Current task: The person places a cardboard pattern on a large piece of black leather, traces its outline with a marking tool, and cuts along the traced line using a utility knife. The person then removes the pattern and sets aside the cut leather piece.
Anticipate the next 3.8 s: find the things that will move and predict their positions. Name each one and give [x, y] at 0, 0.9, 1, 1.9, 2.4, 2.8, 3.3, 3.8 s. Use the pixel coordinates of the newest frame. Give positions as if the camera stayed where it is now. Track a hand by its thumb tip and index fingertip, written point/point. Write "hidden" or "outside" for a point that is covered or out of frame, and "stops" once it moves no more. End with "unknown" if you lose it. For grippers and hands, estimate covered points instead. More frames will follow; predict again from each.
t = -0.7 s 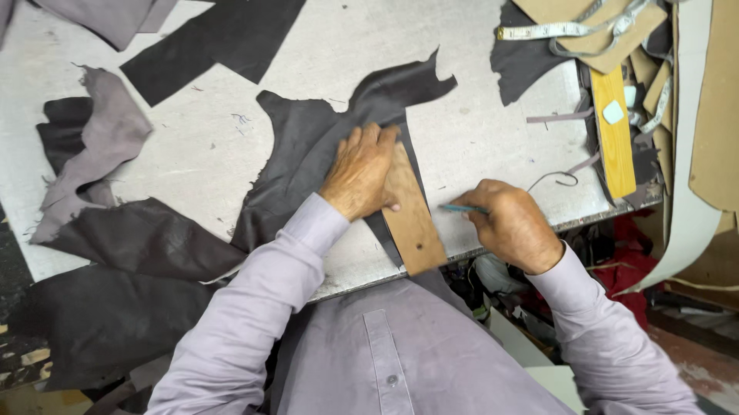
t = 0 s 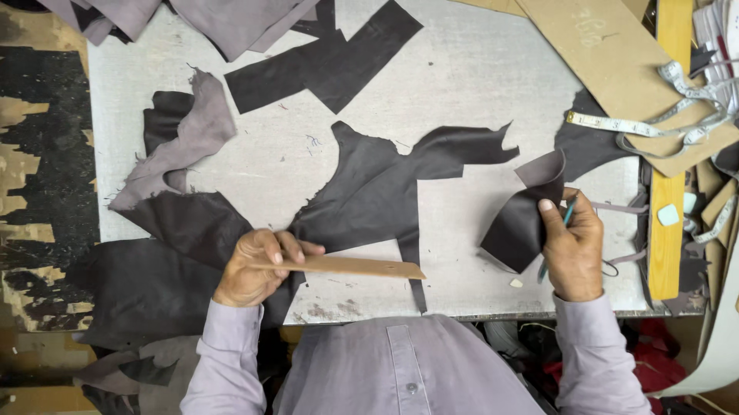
brown cardboard pattern with hole: [341, 266] [357, 207] [355, 204] [354, 196] [356, 193] [347, 203] [365, 191] [358, 201]
teal utility knife: [558, 236] [431, 166] [423, 180] [425, 178] [359, 184] [389, 156] [401, 155] [458, 237]
rectangular black leather strip: [525, 219] [524, 123] stops
left hand: [289, 273]/[279, 265] [330, 260]/[311, 237] [331, 256]/[315, 238] [347, 254]/[348, 231] [346, 255]/[350, 236] [343, 257]/[348, 231] [335, 208]/[357, 182] [353, 194]/[365, 193]
right hand: [542, 206]/[543, 200] [412, 177]/[409, 165] [412, 176]/[408, 171] [411, 183]/[407, 159] [324, 221]/[310, 213] [363, 194]/[341, 185] [406, 162]/[400, 145] [450, 245]/[438, 229]

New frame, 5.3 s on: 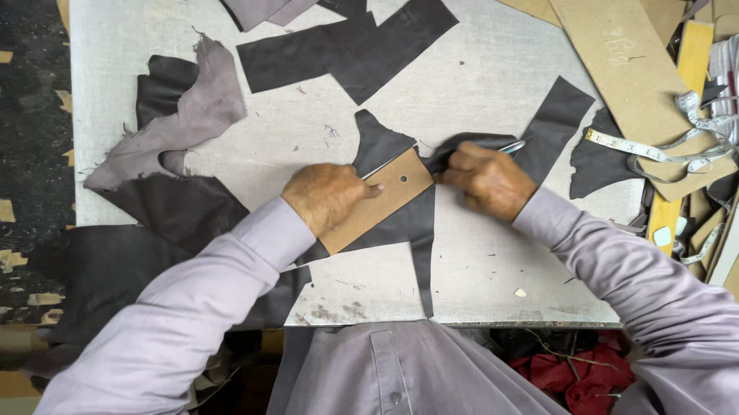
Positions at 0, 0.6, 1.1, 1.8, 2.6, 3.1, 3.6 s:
brown cardboard pattern with hole: [376, 201] [392, 264] [395, 259] [399, 257] [401, 268] [199, 136] [229, 146]
teal utility knife: [499, 151] [402, 169] [588, 82] outside [427, 127] [405, 173] [374, 144]
irregular black leather piece: [379, 144] [379, 144] [379, 144] [379, 144] [379, 140] [429, 124] [429, 124]
rectangular black leather strip: [554, 127] [554, 127] [522, 172] outside [351, 31] stops
rectangular black leather strip: hidden [362, 203] [546, 133] outside outside stops
left hand: [364, 198]/[381, 187] [387, 273]/[338, 211] [383, 294]/[358, 242] [386, 296]/[368, 243] [379, 294]/[368, 267] [251, 197]/[239, 176] [278, 200]/[244, 173]
right hand: [460, 187]/[433, 174] [389, 187]/[401, 166] [558, 115]/[568, 72] outside [426, 140]/[414, 125] [404, 194]/[400, 160] [380, 163]/[373, 131]

